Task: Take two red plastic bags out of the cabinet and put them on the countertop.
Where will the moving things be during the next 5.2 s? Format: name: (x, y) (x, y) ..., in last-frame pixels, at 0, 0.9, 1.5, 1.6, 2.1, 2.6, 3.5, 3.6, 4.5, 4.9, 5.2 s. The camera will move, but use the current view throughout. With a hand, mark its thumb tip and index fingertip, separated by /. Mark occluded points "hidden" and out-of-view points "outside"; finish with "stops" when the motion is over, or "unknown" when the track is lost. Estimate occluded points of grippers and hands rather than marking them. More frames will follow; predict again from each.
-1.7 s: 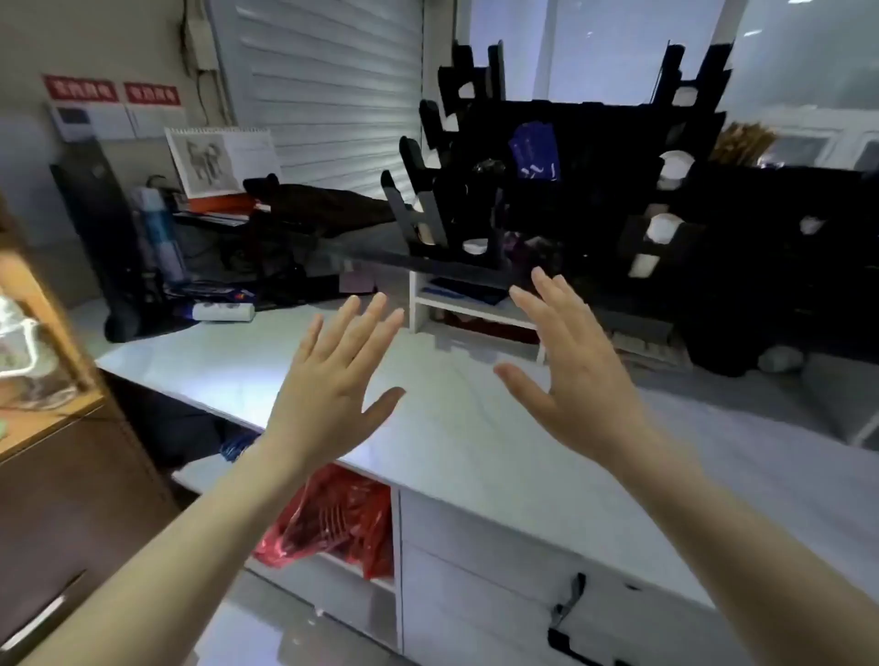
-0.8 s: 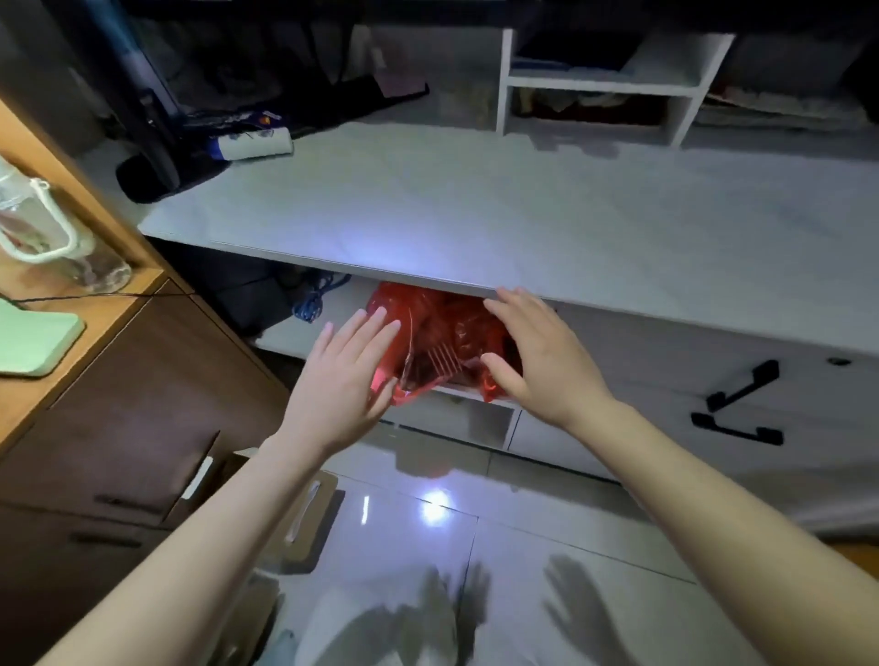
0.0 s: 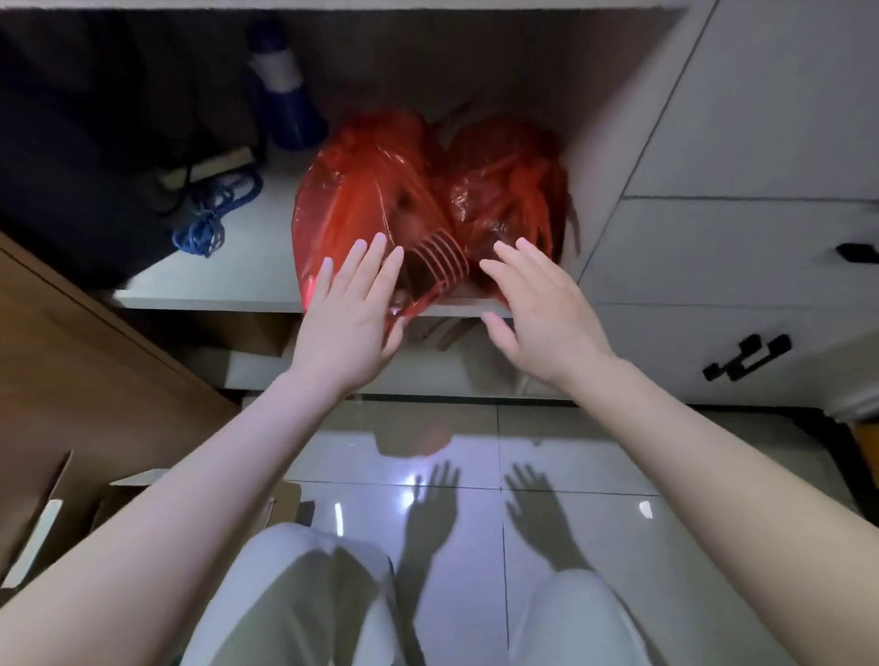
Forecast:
large red plastic bag: (374, 206) (383, 243) (387, 256) (388, 259) (389, 286) (408, 344) outside outside outside outside outside
small red plastic bag: (505, 192) (486, 197) (498, 203) (501, 202) (520, 204) (595, 273) hidden hidden outside outside outside
left hand: (398, 317)/(394, 248) (387, 167)/(371, 115) (407, 201)/(399, 156) (406, 205)/(392, 149) (416, 217)/(431, 203) (439, 218)/(465, 213) unknown
right hand: (487, 311)/(487, 255) (499, 194)/(507, 167) (490, 227)/(506, 191) (496, 229)/(502, 208) (521, 243)/(504, 224) (612, 271)/(602, 201) unknown

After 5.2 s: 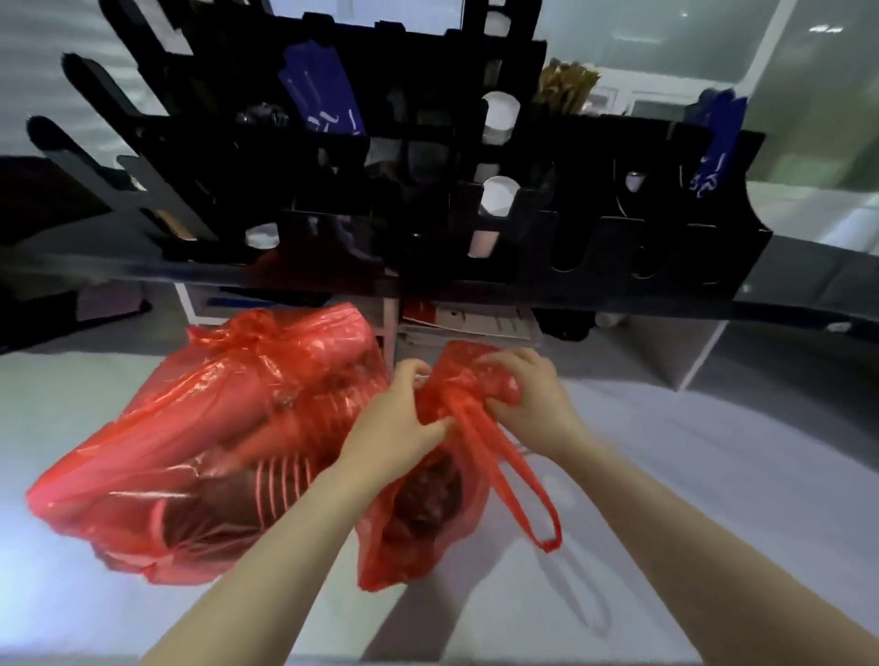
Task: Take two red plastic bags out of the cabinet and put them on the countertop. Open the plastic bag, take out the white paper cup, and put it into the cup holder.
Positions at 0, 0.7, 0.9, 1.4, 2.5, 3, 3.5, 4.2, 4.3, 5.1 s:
small red plastic bag: (433, 474) (537, 421) (557, 432) (575, 419) (586, 477) (580, 474) (583, 493) (565, 483) (558, 458) (548, 451)
left hand: (457, 420)/(435, 370) (467, 364)/(472, 351) (563, 389)/(548, 363) (473, 380)/(477, 376) (499, 439)/(501, 386) (491, 414)/(476, 341) (610, 420)/(590, 423) (503, 502)/(462, 406) (515, 473)/(460, 388) (524, 459)/(533, 394)
right hand: (488, 400)/(472, 369) (614, 363)/(596, 353) (600, 385)/(584, 359) (677, 371)/(665, 377) (720, 452)/(697, 452) (643, 457)/(681, 481) (645, 462)/(624, 421) (637, 469)/(637, 434) (635, 458)/(621, 423) (621, 457)/(606, 412)

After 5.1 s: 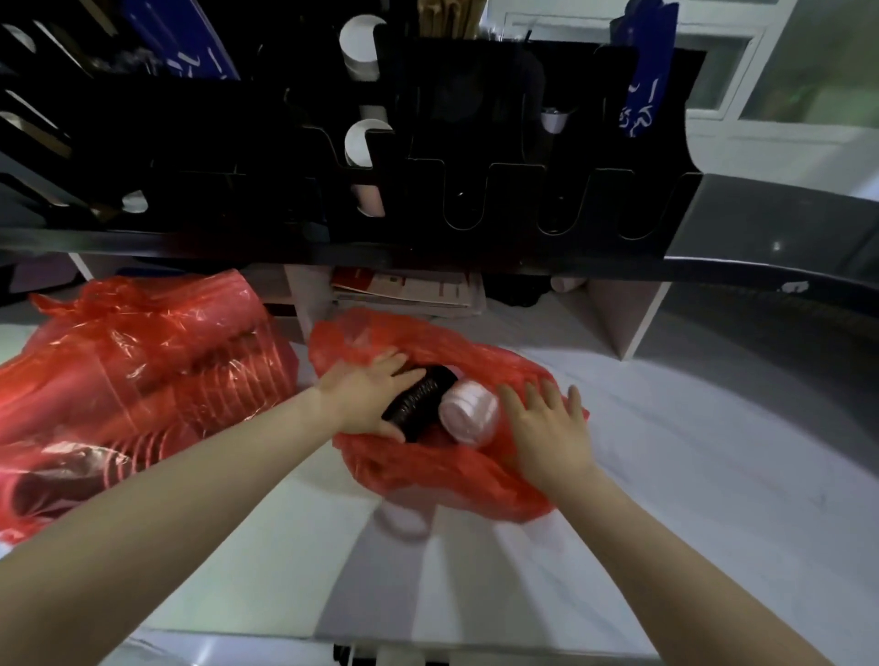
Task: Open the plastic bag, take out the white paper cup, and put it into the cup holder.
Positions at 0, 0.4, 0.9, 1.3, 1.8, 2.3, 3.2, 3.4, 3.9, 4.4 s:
large red plastic bag: (130, 384) (130, 384) (130, 384) (130, 384) (166, 413) (168, 422) (176, 427) (176, 425) (165, 422) (170, 428)
small red plastic bag: (442, 426) (448, 426) (449, 402) stops
left hand: (408, 434)/(429, 366) (423, 417)/(422, 347) (408, 402)/(420, 347) (187, 365)/(192, 312) (63, 375)/(68, 321) (43, 407)/(64, 352) (105, 362)/(98, 305) (105, 364)/(105, 315) (101, 348)/(108, 307) (127, 313)/(119, 313)
right hand: (515, 433)/(505, 384) (495, 438)/(493, 362) (453, 380)/(444, 345) (277, 355)/(267, 324) (98, 345)/(104, 316) (100, 347)/(110, 329) (145, 303)/(125, 303) (143, 267)/(130, 271) (123, 255)/(99, 219) (142, 314)/(159, 279)

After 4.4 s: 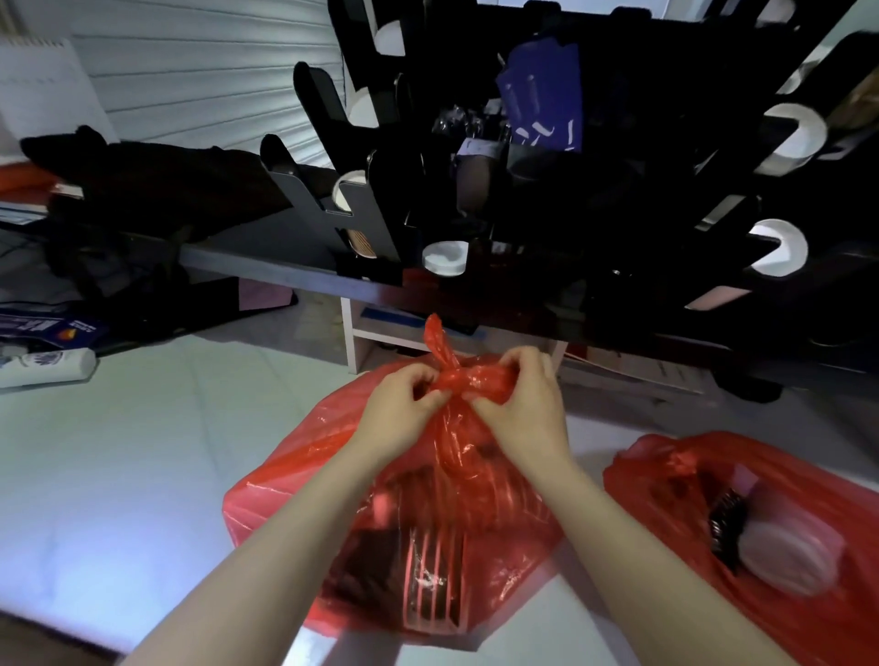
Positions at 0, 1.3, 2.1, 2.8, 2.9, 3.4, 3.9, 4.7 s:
large red plastic bag: (419, 494) (395, 508) (411, 512) (406, 508) (414, 511) (414, 502) (380, 496) (373, 502)
left hand: (449, 388)/(448, 390) (293, 375)/(293, 357) (404, 456)/(415, 428) (320, 498)/(367, 494) (350, 468)/(379, 479) (408, 505)/(408, 438) (285, 492)/(304, 406) (288, 499)/(265, 411)
right hand: (468, 394)/(496, 361) (478, 459)/(481, 429) (464, 406)/(457, 368) (442, 388)/(434, 372) (417, 423)/(409, 408) (481, 444)/(448, 398) (513, 465)/(490, 439) (478, 460)/(471, 378)

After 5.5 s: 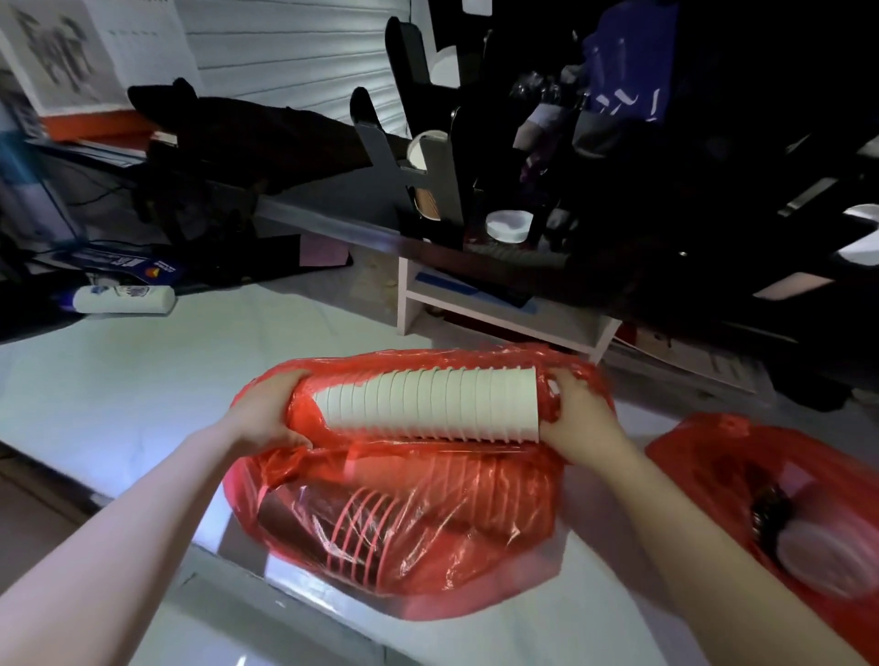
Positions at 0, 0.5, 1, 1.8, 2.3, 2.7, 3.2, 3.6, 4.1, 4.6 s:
large red plastic bag: (412, 481) (410, 479) (389, 484) (388, 471) (445, 391) stops
stack of white paper cups: (429, 404) (409, 408) (306, 401) (447, 350) (445, 278) (508, 50) outside outside outside outside
left hand: (313, 451)/(311, 369) (303, 455)/(306, 376) (286, 454)/(308, 376) (313, 439)/(336, 356) (309, 223)/(333, 234) outside/(427, 2) outside outside outside outside
right hand: (533, 423)/(532, 373) (528, 404)/(534, 393) (394, 397)/(429, 406) (611, 409)/(635, 396) (632, 357)/(662, 340) (775, 182)/(826, 178) outside outside outside outside

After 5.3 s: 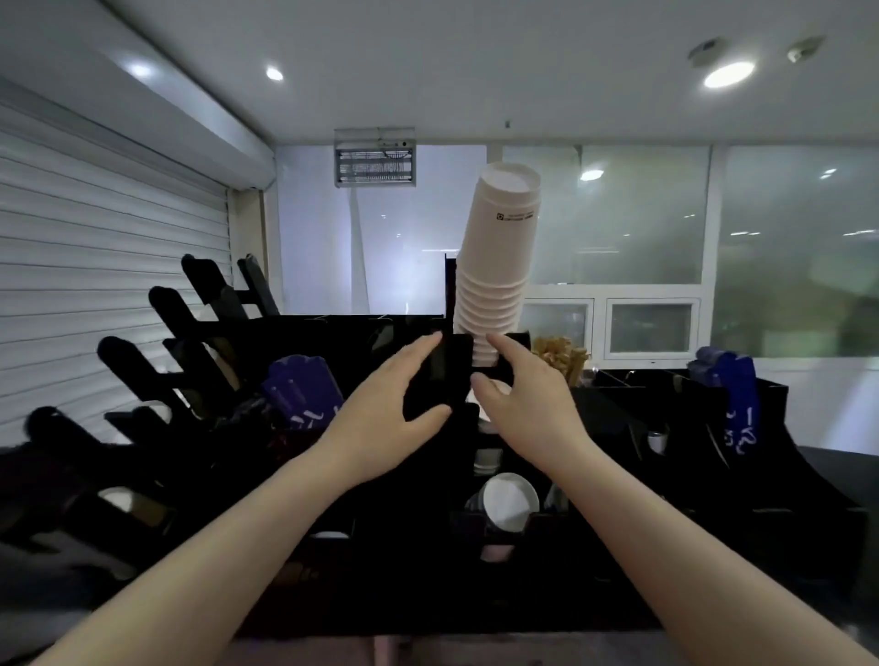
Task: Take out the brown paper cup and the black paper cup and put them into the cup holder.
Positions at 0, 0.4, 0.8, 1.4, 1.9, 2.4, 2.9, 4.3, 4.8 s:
left hand: (451, 408)/(441, 325) (193, 621)/(190, 516) outside outside outside outside outside outside outside
right hand: (473, 367)/(486, 322) (267, 600)/(265, 533) outside outside outside outside outside outside outside

